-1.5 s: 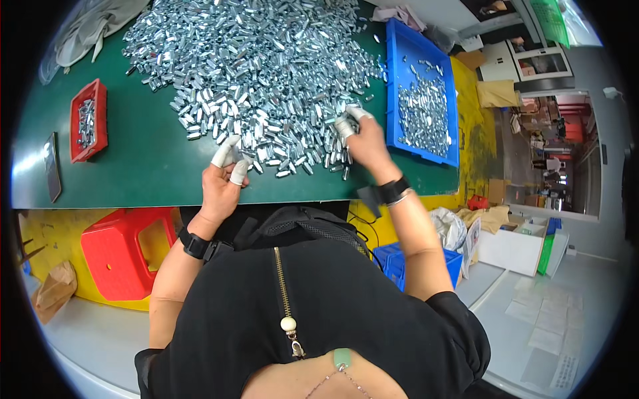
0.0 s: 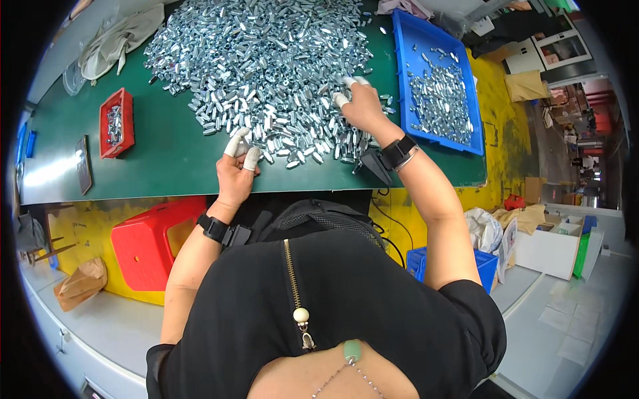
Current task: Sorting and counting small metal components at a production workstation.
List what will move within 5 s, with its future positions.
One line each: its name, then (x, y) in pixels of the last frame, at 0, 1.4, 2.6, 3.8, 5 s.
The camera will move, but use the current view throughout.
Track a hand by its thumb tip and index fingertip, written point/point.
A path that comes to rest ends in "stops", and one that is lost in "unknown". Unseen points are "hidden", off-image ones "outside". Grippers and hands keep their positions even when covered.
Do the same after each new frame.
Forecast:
left hand: (257, 150)/(249, 129) (284, 156)/(287, 131) (271, 156)/(270, 122) (273, 168)/(281, 130) (283, 136)/(284, 117)
right hand: (337, 94)/(345, 77) (293, 145)/(285, 139) (272, 139)/(276, 137) (278, 138)/(275, 134) (387, 101)/(384, 97)

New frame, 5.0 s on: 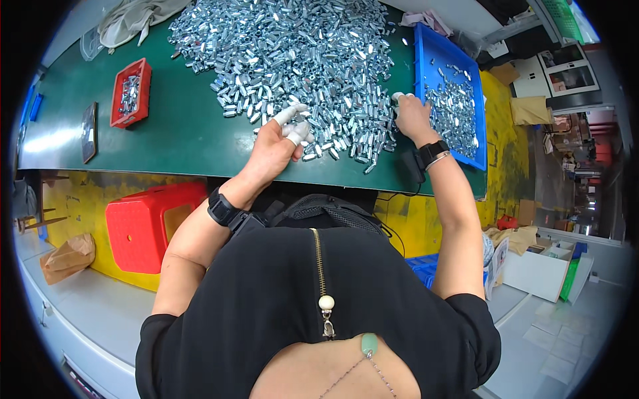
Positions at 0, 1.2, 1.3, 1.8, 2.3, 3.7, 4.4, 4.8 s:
small silver metal component: hidden hidden hidden hidden (354, 95) (318, 129) hidden hidden
left hand: (308, 126)/(308, 109) (336, 150)/(339, 119) (343, 149)/(344, 115) (286, 109)/(289, 101) (296, 118)/(305, 114) (321, 139)/(327, 116) (288, 123)/(291, 108) (309, 123)/(317, 117)
right hand: (401, 109)/(400, 104) (342, 136)/(342, 131) (344, 135)/(342, 133) (442, 106)/(447, 102) (364, 99)/(361, 92) (326, 133)/(325, 132) (396, 106)/(397, 102) (374, 106)/(371, 100)

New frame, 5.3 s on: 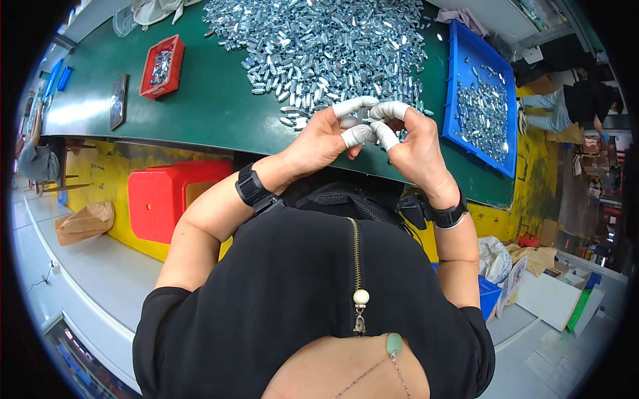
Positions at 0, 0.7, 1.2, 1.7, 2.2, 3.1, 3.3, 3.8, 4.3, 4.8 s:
small silver metal component: (364, 117) (337, 105) (325, 101) (345, 120) hidden hidden hidden hidden hidden hidden
left hand: (370, 125)/(379, 107) (343, 119)/(352, 92) (324, 119)/(334, 93) (335, 107)/(344, 99) (324, 99)/(331, 93) (329, 99)/(353, 104) (344, 113)/(356, 99) (351, 124)/(356, 94) stops
right hand: (380, 125)/(378, 114) (353, 115)/(352, 106) (329, 107)/(328, 102) (357, 119)/(356, 114) (437, 105)/(441, 100) (352, 108)/(349, 95) (360, 114)/(356, 100) (360, 119)/(356, 108) (357, 116)/(352, 105) (357, 112)/(355, 104)

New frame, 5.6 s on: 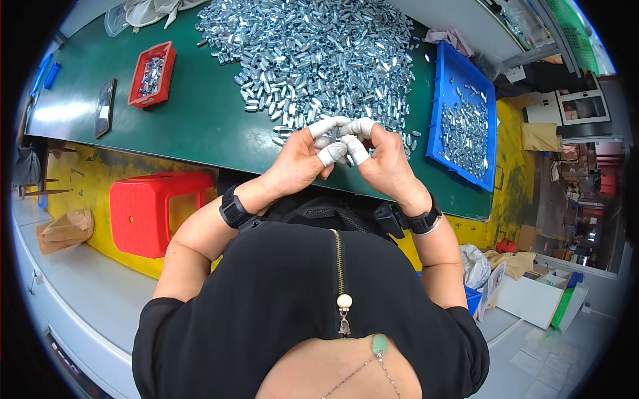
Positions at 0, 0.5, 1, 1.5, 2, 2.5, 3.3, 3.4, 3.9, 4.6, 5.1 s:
small silver metal component: (335, 134) (330, 136) (327, 143) (325, 137) hidden hidden hidden (308, 126) (321, 128) hidden hidden
left hand: (344, 147)/(351, 123) (340, 148)/(346, 126) (335, 157)/(342, 128) (335, 154)/(341, 120) (309, 141)/(315, 117) (319, 147)/(322, 117) (319, 145)/(321, 108) (315, 145)/(316, 108) (309, 124)/(320, 110) (328, 140)/(335, 124) (309, 127)/(330, 126)
right hand: (349, 141)/(347, 133) (344, 143)/(342, 135) (339, 149)/(337, 139) (338, 140)/(337, 141) (323, 132)/(320, 123) (342, 137)/(335, 128) (322, 133)/(320, 129) (317, 128)/(315, 127) (331, 133)/(328, 130) (416, 129)/(414, 119) (327, 134)/(327, 125)

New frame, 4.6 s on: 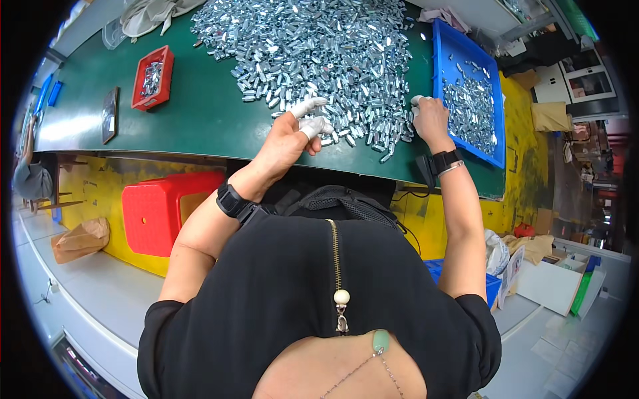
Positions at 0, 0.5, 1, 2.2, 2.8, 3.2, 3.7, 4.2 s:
left hand: (321, 120)/(328, 105) (300, 108)/(322, 106) (304, 119)/(312, 97) (324, 124)/(329, 98) (324, 123)/(328, 96) (326, 124)/(332, 102) (323, 126)/(327, 104) (312, 132)/(317, 111)
right hand: (416, 106)/(412, 96) (319, 113)/(319, 105) (313, 114)/(310, 103) (327, 114)/(330, 116) (325, 113)/(329, 115) (327, 112)/(333, 115) (323, 117)/(330, 119) (316, 125)/(319, 121)

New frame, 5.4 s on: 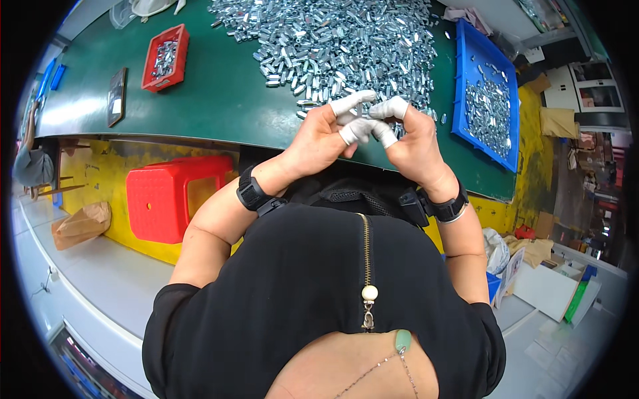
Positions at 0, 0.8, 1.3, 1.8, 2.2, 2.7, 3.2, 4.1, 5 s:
small silver metal component: (363, 110) (339, 102) hidden hidden hidden hidden hidden hidden hidden
small silver metal component: hidden hidden hidden hidden hidden (328, 101) (349, 104) stops
left hand: (366, 127)/(373, 98) (345, 115)/(349, 85) (337, 102)/(337, 90) (320, 100)/(320, 87) (316, 95)/(321, 83) (332, 111)/(338, 91) (358, 118)/(359, 90) (359, 114)/(361, 91) (362, 116)/(364, 88)
right hand: (375, 121)/(376, 115) (345, 104)/(343, 103) (463, 126)/(468, 118) (407, 99)/(408, 93) (396, 85)/(400, 80) (342, 111)/(336, 99) (363, 108)/(359, 100) stops

